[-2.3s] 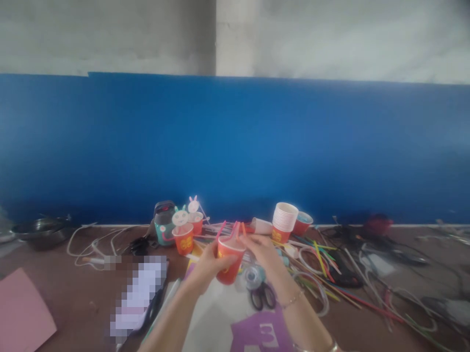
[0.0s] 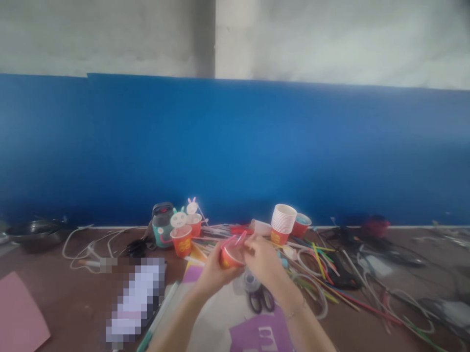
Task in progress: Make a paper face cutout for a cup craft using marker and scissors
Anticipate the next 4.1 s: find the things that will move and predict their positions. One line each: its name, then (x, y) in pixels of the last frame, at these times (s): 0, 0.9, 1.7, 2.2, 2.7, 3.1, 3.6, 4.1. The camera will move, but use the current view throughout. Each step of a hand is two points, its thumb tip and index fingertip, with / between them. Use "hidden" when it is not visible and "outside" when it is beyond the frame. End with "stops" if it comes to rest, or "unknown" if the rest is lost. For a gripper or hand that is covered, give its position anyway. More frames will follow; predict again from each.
red paper cup with pink tabs: (231, 256) (232, 267) (234, 267) (230, 262) (228, 259) (233, 255) (230, 262) (226, 257)
left hand: (243, 267)/(234, 240) (244, 269)/(237, 243) (242, 265)/(239, 245) (237, 258)/(232, 238) (235, 256)/(228, 235) (218, 240)/(218, 228) (216, 237)/(218, 236) (224, 245)/(222, 230)
right hand: (245, 248)/(241, 253) (236, 252)/(244, 256) (240, 239)/(241, 234) (247, 244)/(240, 244) (239, 239)/(239, 235) (226, 253)/(229, 236) (227, 256)/(223, 244) (228, 246)/(227, 234)

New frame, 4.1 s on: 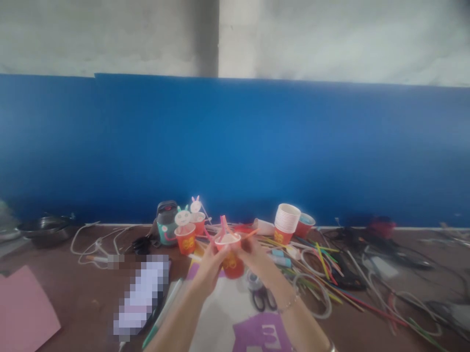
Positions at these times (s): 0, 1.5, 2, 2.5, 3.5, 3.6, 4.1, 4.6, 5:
red paper cup with pink tabs: (231, 255) (228, 248) (236, 252) (240, 260) stops
left hand: (229, 244)/(226, 229) (231, 252)/(219, 224) (228, 248)/(236, 244) (230, 252)/(237, 254) stops
right hand: (232, 245)/(231, 233) (248, 239)/(246, 242) (244, 242)/(240, 246) (241, 245)/(239, 250) stops

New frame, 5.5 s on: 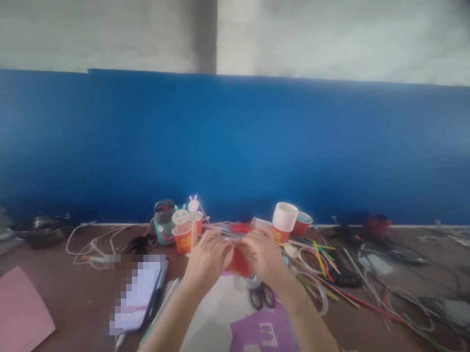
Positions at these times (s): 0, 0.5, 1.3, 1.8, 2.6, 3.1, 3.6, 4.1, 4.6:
red paper cup with pink tabs: (236, 258) (235, 257) (240, 267) (235, 249) (225, 263) (231, 263) (225, 267) (224, 269) (223, 273)
short orange straw: hidden (243, 240) (237, 238) (252, 232) (242, 232) (239, 234) (237, 239) hidden hidden
left hand: (230, 246)/(232, 250) (223, 242)/(228, 245) (230, 250)/(234, 255) (219, 236)/(200, 215) (233, 246)/(214, 222) (241, 259)/(229, 234) (227, 238)/(232, 237) stops
right hand: (240, 244)/(237, 249) (239, 242)/(238, 230) (236, 245)/(235, 246) (230, 255)/(229, 236) (238, 242)/(236, 243) (238, 238)/(236, 249) (233, 243)/(236, 256) (231, 243)/(236, 258) (230, 245)/(233, 259)

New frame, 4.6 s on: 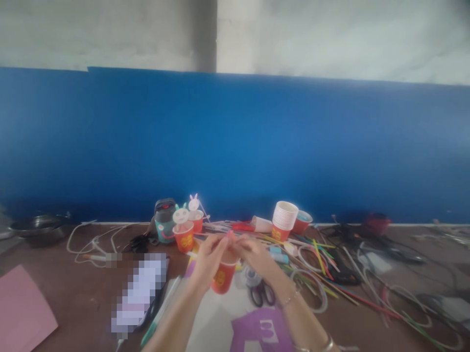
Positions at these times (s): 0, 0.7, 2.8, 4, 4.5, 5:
red paper cup with pink tabs: (224, 271) (221, 266) (224, 272) (234, 272) (229, 289) (232, 285)
left hand: (228, 238)/(231, 238) (218, 231)/(220, 236) (233, 244)/(228, 247) (229, 240)/(232, 242) (232, 243)/(240, 240) (234, 244)/(242, 245)
right hand: (231, 243)/(233, 258) (232, 239)/(233, 246) (234, 251)/(233, 260) (229, 247)/(245, 263) (226, 254)/(234, 270) (230, 254)/(234, 264)

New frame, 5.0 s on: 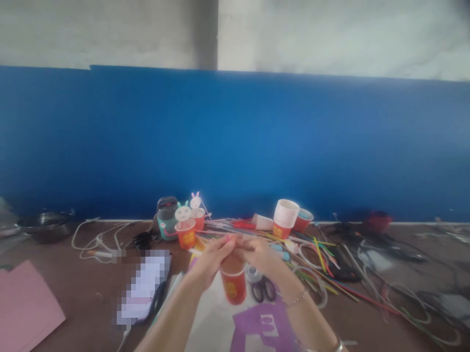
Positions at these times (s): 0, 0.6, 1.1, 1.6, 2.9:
red paper cup with pink tabs: (234, 281) (234, 280) (228, 288) (229, 282) (232, 254)
left hand: (236, 241)/(244, 242) (231, 234)/(233, 241) (236, 244)/(238, 250) (225, 230)/(233, 234) (236, 264)/(232, 236)
right hand: (232, 250)/(235, 261) (232, 245)/(247, 261) (227, 262)/(233, 271) (230, 248)/(232, 259) (245, 235)/(244, 243)

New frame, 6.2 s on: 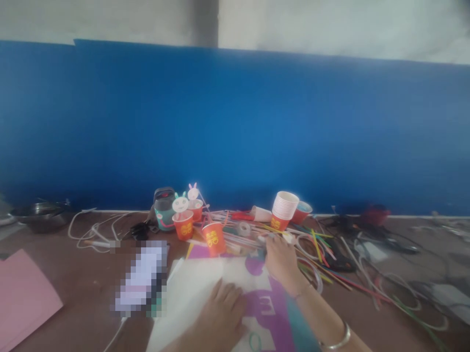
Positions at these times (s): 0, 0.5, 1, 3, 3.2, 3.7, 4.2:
clear tape roll: (245, 230) (249, 228) (240, 271) hidden (235, 272) stops
teal-capped marker: (162, 295) (162, 295) (162, 295) (188, 247) (238, 234) (243, 248) (242, 246)
left hand: (248, 330)/(250, 300) (213, 277)/(217, 258) (229, 300)/(237, 287) (233, 302)/(241, 288) (229, 295)/(240, 276) (224, 291)/(240, 280) (221, 290)/(239, 283)
right hand: (271, 249)/(263, 240) (247, 233)/(250, 217) (253, 279)/(238, 256) (191, 255)/(184, 241) (238, 235)/(232, 234) (244, 251)/(243, 254) (243, 248)/(241, 249)

